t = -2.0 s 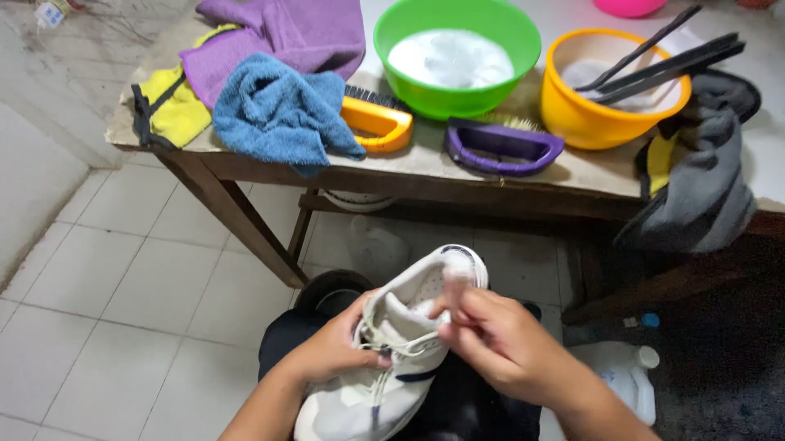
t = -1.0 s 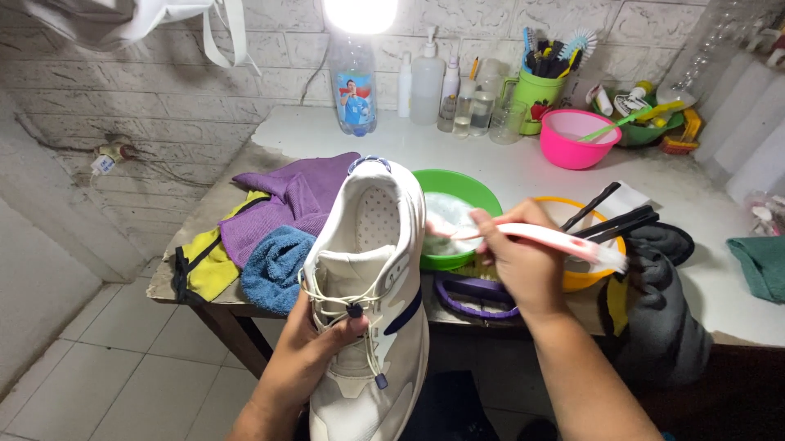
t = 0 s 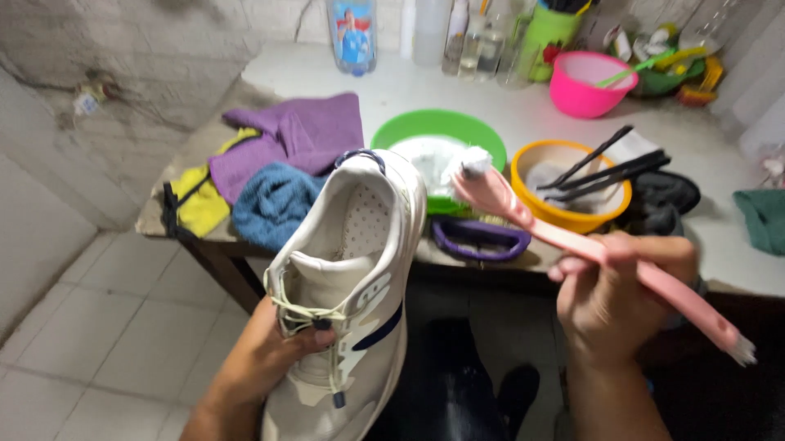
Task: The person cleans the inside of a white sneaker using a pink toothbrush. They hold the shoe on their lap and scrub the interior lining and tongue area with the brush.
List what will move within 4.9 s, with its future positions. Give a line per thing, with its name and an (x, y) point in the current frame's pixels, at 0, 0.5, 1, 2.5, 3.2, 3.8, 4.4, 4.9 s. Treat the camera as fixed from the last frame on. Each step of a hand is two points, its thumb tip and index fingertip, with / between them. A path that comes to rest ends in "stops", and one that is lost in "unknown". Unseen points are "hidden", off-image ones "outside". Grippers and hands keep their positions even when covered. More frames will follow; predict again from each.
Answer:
white sneaker with navy stripe: (343, 304) (387, 439) outside outside outside stops
long pink brush: (595, 251) (488, 414) (476, 430) (482, 402) (477, 419) (491, 402) stops
left hand: (335, 331)/(332, 272) (389, 430)/(392, 370) (414, 427)/(406, 392) (415, 427)/(417, 418) (408, 423)/(410, 418) (410, 421)/(412, 411) (411, 423)/(411, 413) (410, 422)/(416, 409)
right hand: (622, 251)/(631, 255) (486, 420)/(484, 421) (457, 430)/(470, 424) (461, 398)/(450, 371) (466, 427)/(439, 406) (473, 406)/(456, 390) (470, 406)/(455, 391) (473, 403)/(453, 382)

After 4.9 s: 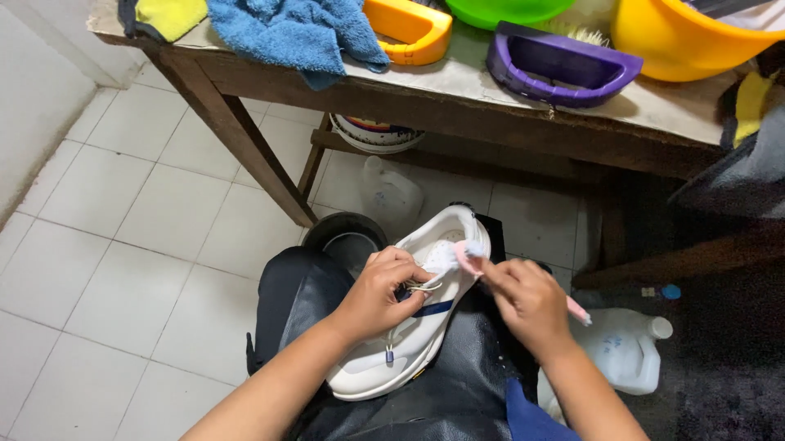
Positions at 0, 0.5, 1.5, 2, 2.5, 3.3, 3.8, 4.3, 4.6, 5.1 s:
long pink brush: (518, 283) (508, 289) (492, 300) (509, 291) (519, 278) (509, 286) (500, 297) (509, 292) (508, 292) (524, 282)
left hand: (425, 293)/(433, 281) (425, 295)/(429, 285) (436, 305)/(433, 287) (423, 296)/(428, 286) stops
right hand: (495, 284)/(477, 261) (493, 294)/(466, 271) (467, 304)/(445, 288) (483, 292)/(463, 273) (493, 275)/(476, 259) (494, 289)/(466, 268) (478, 300)/(452, 283) (483, 295)/(462, 269) (482, 294)/(463, 270) (505, 282)/(482, 253)

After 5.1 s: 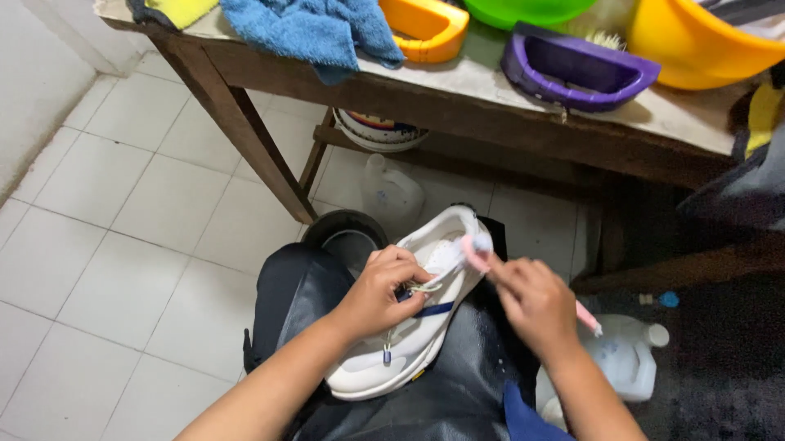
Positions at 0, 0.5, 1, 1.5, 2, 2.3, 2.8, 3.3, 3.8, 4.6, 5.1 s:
long pink brush: (527, 285) (525, 287) (523, 294) (514, 293) (512, 300) (527, 294) (519, 295) (534, 284) (560, 270) (552, 278) (539, 279)
right hand: (508, 284)/(486, 255) (498, 281)/(484, 262) (498, 293)/(475, 272) (499, 296)/(471, 272) (486, 308)/(468, 293) (500, 299)/(479, 280) (488, 298)/(468, 282) (507, 294)/(482, 276) (523, 273)/(503, 257) (519, 283)/(508, 278) (511, 279)/(490, 253)

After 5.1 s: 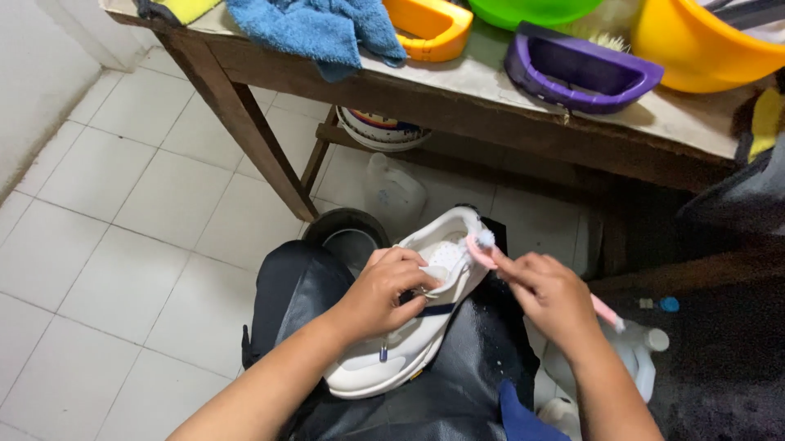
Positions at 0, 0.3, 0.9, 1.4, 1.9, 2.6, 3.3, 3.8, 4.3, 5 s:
white sneaker with navy stripe: (407, 310) (410, 311) (409, 312) (410, 311) (410, 310) (409, 313) (409, 310) (410, 309) (407, 310) (394, 290)
long pink brush: (540, 282) (531, 289) (499, 296) (517, 292) (540, 290) (516, 303) (537, 284) (523, 295) (518, 299) (550, 276)
left hand: (424, 298)/(436, 290) (425, 296)/(432, 288) (430, 297)/(441, 278) (433, 297)/(432, 285) (433, 296)/(432, 283) (428, 296)/(429, 286) (431, 297)/(429, 283) (430, 297)/(434, 289) (427, 297)/(430, 287) (406, 283)/(414, 272)
right hand: (512, 281)/(491, 255) (505, 292)/(482, 262) (481, 304)/(450, 272) (494, 289)/(470, 262) (512, 283)/(481, 263) (489, 308)/(460, 290) (509, 288)/(472, 266) (499, 300)/(476, 271) (487, 303)/(470, 282) (514, 272)/(496, 255)

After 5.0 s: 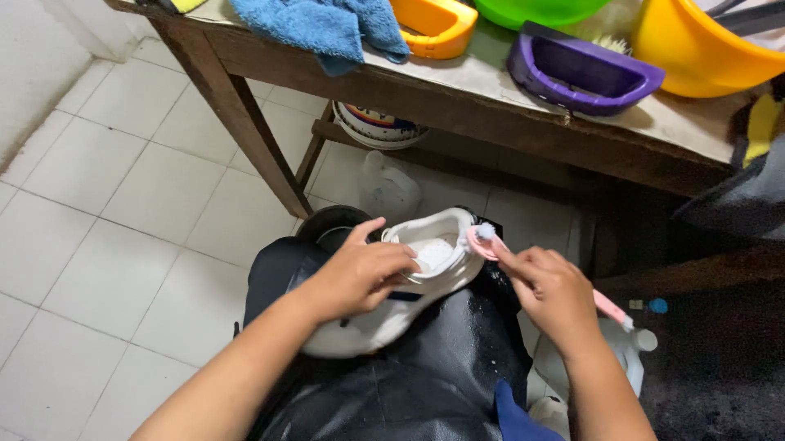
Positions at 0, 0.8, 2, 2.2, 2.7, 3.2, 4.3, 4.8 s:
white sneaker with navy stripe: (392, 288) (356, 274) stops
long pink brush: (547, 277) (548, 264) (554, 259) (558, 256) (535, 275) (584, 256) (555, 262) (560, 261)
left hand: (404, 282)/(412, 271) (407, 306)/(424, 308) (416, 302)/(425, 293) (413, 299)/(423, 291) (420, 309)/(428, 316) (425, 303)/(433, 302) (423, 311)/(434, 307) (427, 305)/(438, 306)
right hand: (511, 273)/(494, 256) (498, 247)/(523, 272) (534, 236)/(544, 265) (528, 240)/(541, 260) (507, 251)/(516, 279) (553, 231)/(560, 253) (529, 238)/(541, 265) (528, 237)/(544, 267)

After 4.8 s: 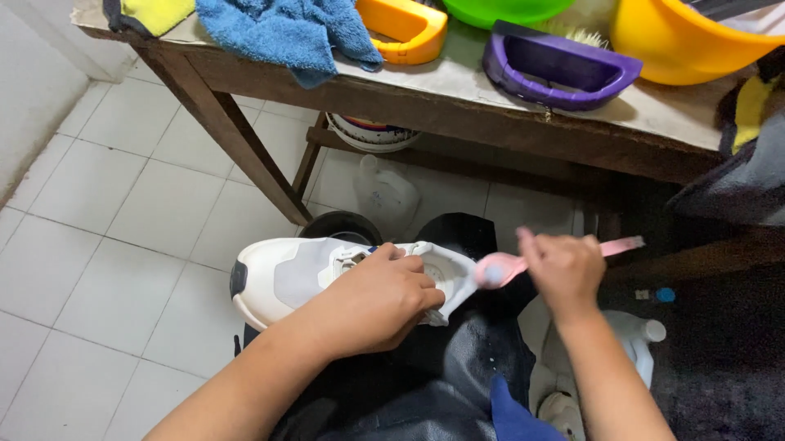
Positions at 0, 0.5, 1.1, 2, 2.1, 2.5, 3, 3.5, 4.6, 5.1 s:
long pink brush: (554, 257) (545, 269) (552, 262) (526, 278) (559, 257) (569, 249) (537, 261) (557, 249) (539, 271) (575, 260)
left hand: (418, 311)/(430, 311) (420, 309)/(429, 309) (418, 310)/(429, 308) (412, 309)/(419, 309) (418, 312)/(423, 310) (420, 311)/(418, 320) (420, 313)/(422, 313) (398, 300)/(405, 293) (419, 323)/(429, 326) (417, 326)/(428, 329)
right hand: (522, 234)/(540, 264) (513, 243)/(530, 274) (523, 239)/(539, 269) (488, 253)/(511, 282) (527, 234)/(543, 260) (540, 221)/(556, 249) (499, 238)/(520, 268) (529, 223)/(548, 252) (505, 244)/(523, 277) (555, 233)/(562, 257)

